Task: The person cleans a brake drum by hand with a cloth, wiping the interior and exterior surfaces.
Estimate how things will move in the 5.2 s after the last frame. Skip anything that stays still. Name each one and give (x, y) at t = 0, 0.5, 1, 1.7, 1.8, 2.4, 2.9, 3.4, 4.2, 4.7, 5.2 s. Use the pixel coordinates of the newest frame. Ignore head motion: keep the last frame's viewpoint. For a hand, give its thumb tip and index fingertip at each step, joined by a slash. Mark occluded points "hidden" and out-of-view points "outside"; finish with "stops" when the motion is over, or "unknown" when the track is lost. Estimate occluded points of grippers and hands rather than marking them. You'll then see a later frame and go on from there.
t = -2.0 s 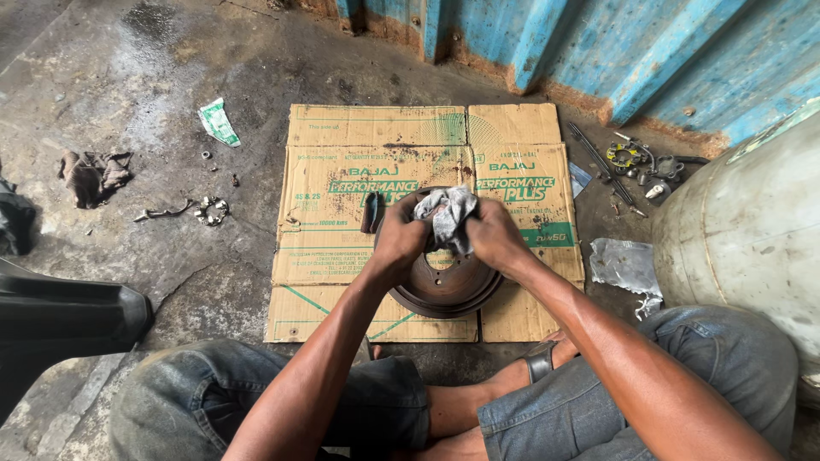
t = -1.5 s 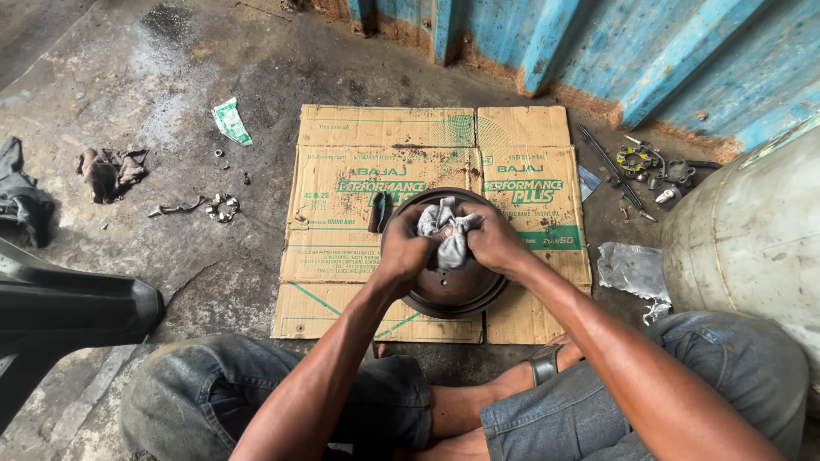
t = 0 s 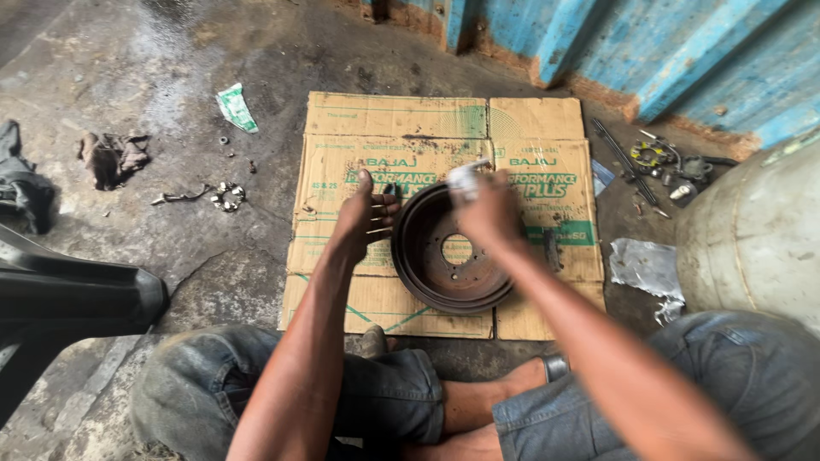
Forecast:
rusty brown brake drum: (456, 248) (456, 248) (456, 248) (457, 246) (455, 247) (461, 245) (496, 152) (484, 196) (457, 223) (456, 228) (453, 233)
dirty white cloth: (466, 182) (443, 205) (420, 222) (457, 272) (479, 241) (521, 254) (604, 165) (576, 192) (539, 226) (497, 240) (457, 180)
left hand: (360, 173)/(391, 201) (360, 172)/(392, 201) (365, 172)/(393, 201) (406, 200)/(403, 220) (408, 202)/(403, 225) (413, 228)/(407, 233) (416, 179)/(409, 161) (423, 222)/(419, 208) (402, 221)/(402, 206) (405, 235)/(396, 229) (393, 199)/(400, 218)
right hand: (452, 204)/(464, 189) (455, 241)/(458, 219) (439, 235)/(442, 207) (486, 257)/(479, 246) (499, 242)/(493, 224) (519, 243)/(532, 203) (549, 170)/(578, 156) (560, 211)/(548, 188) (527, 210)/(523, 177) (500, 243)/(513, 233) (467, 180)/(473, 155)

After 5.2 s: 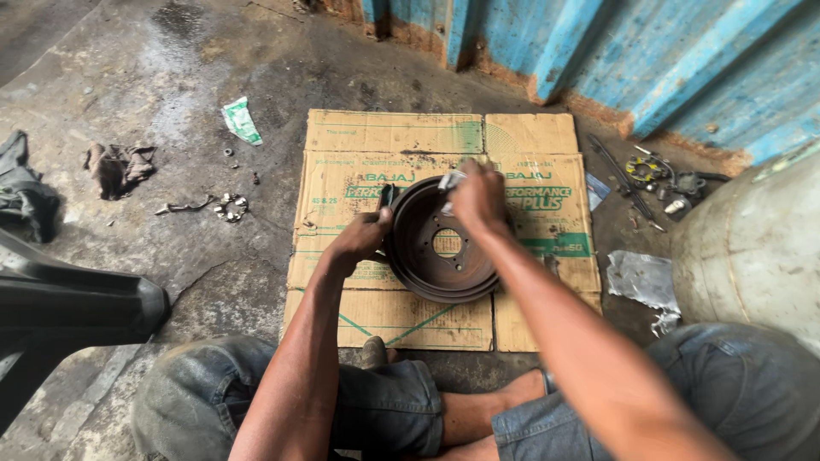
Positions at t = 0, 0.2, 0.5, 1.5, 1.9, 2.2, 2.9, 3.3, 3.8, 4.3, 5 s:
rusty brown brake drum: (448, 239) (450, 238) (450, 238) (450, 238) (450, 238) (450, 238) (445, 237) (447, 236) (439, 214) stops
dirty white cloth: (451, 187) (399, 201) (476, 252) (556, 282) stops
folded dark blue-backed sandpaper: (387, 196) (387, 196) (387, 196) (438, 224) (447, 230) (445, 233) (472, 237) (461, 279) (459, 253) (459, 259) hidden
left hand: (391, 207)/(397, 226) (353, 185)/(396, 219) (370, 192)/(388, 216) (432, 222)/(430, 228) (440, 214)/(443, 234) (436, 212)/(443, 232) (395, 201)/(389, 216) (404, 227)/(394, 216) (387, 193)/(389, 169) (402, 184)/(424, 199) (414, 198)/(420, 204)
right hand: (463, 189)/(468, 165) (413, 201)/(406, 193) (493, 270)/(481, 263) (458, 236)/(449, 219) (470, 236)/(465, 234) (462, 239)/(451, 224) (477, 244)/(464, 229) (479, 300)/(461, 278) (492, 291)/(458, 252) (484, 300)/(454, 259) (492, 282)/(460, 255)

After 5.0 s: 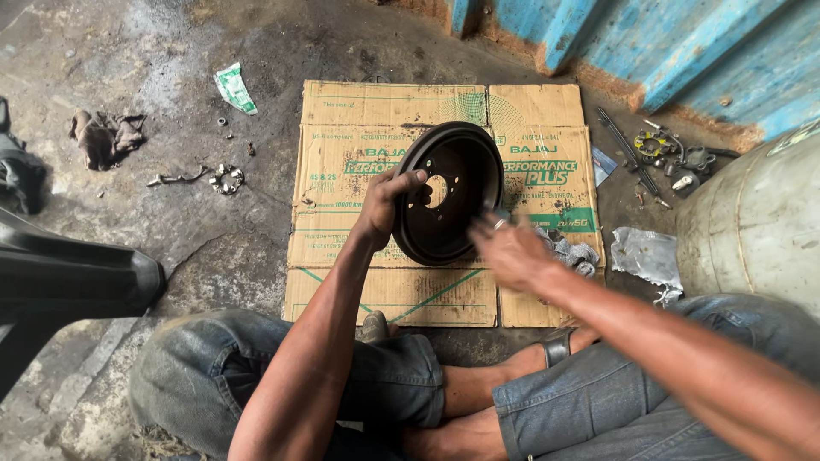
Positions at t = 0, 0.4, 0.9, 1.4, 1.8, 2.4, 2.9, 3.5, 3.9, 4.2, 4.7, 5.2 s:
left hand: (418, 174)/(424, 181) (417, 174)/(423, 179) (419, 176)/(424, 179) (419, 174)/(426, 178) (418, 173)/(426, 177) (418, 173)/(425, 177) (421, 193)/(423, 176) (418, 206)/(423, 176) stops
right hand: (495, 261)/(462, 234) (455, 264)/(427, 235) (500, 253)/(486, 236) (490, 249)/(473, 220) (478, 284)/(455, 247) (506, 212)/(479, 188) (510, 252)/(464, 238) (502, 234)/(470, 237) (511, 233)/(470, 232) (470, 247)/(458, 242) (479, 251)/(465, 242) (471, 234)/(463, 232)

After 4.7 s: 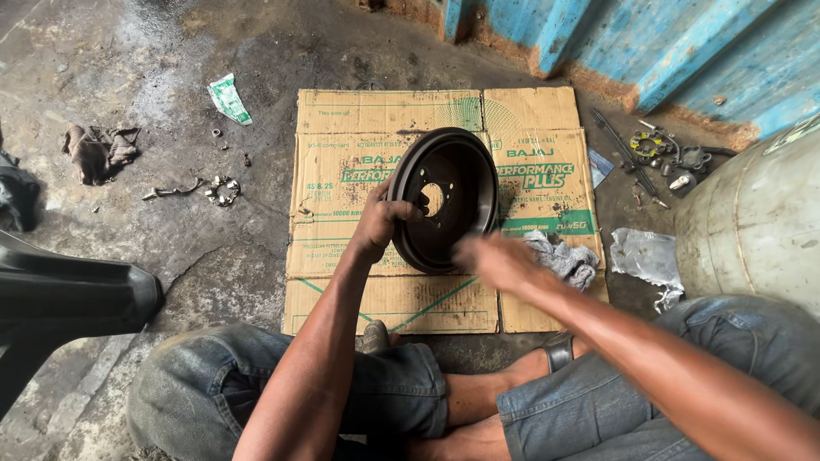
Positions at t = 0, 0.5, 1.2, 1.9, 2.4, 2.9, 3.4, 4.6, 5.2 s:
flat metal scraper strip: hidden hidden (545, 231) (530, 224) (530, 217) (464, 216) (453, 215) hidden hidden
left hand: (411, 216)/(417, 177) (413, 220)/(421, 192) (412, 226)/(405, 167) (399, 240)/(424, 176) (401, 241)/(422, 178) (408, 237)/(420, 174) (417, 234)/(422, 173) (422, 239)/(427, 172) (422, 238)/(426, 170)
right hand: (475, 259)/(460, 250) (466, 243)/(459, 241) (537, 261)/(548, 231) (526, 234)/(548, 220) (525, 221)/(535, 217) (467, 217)/(478, 210) (448, 214)/(457, 225) (433, 229)/(437, 234) (432, 229)/(436, 231)

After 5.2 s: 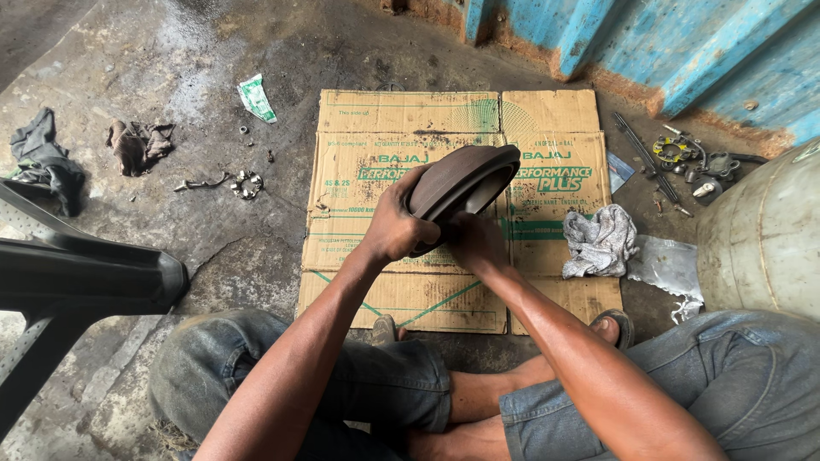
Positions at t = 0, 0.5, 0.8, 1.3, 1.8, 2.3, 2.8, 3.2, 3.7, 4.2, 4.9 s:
left hand: (430, 235)/(436, 167) (430, 232)/(438, 168) (429, 232)/(438, 168) (428, 234)/(438, 168) (429, 234)/(438, 167) (428, 234)/(438, 168) (430, 235)/(439, 167) (428, 235)/(439, 167) (429, 234)/(439, 168) (433, 233)/(437, 166) (414, 177)/(438, 167)

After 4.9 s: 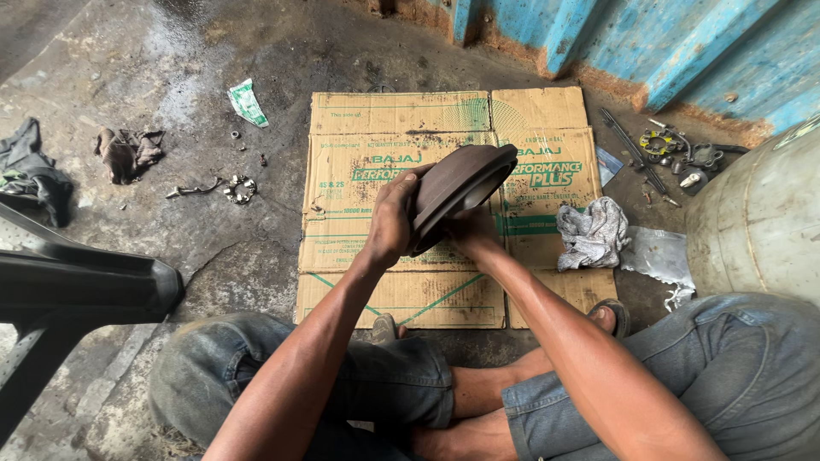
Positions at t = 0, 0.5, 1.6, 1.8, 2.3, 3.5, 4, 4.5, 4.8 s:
left hand: (410, 176)/(434, 167) (410, 178)/(431, 170) (412, 179)/(429, 171) (412, 179)/(429, 171) (415, 179)/(431, 171) (417, 177)/(429, 168) (414, 176)/(427, 168) (417, 177)/(429, 168) (428, 175)/(431, 163)
right hand: (439, 224)/(438, 225) (440, 225)/(440, 231) (451, 228)/(444, 228) (452, 230)/(445, 230) (447, 230)/(446, 233) (450, 226)/(456, 225) (447, 229)/(455, 224) (446, 227)/(453, 224) (457, 212)/(463, 215)

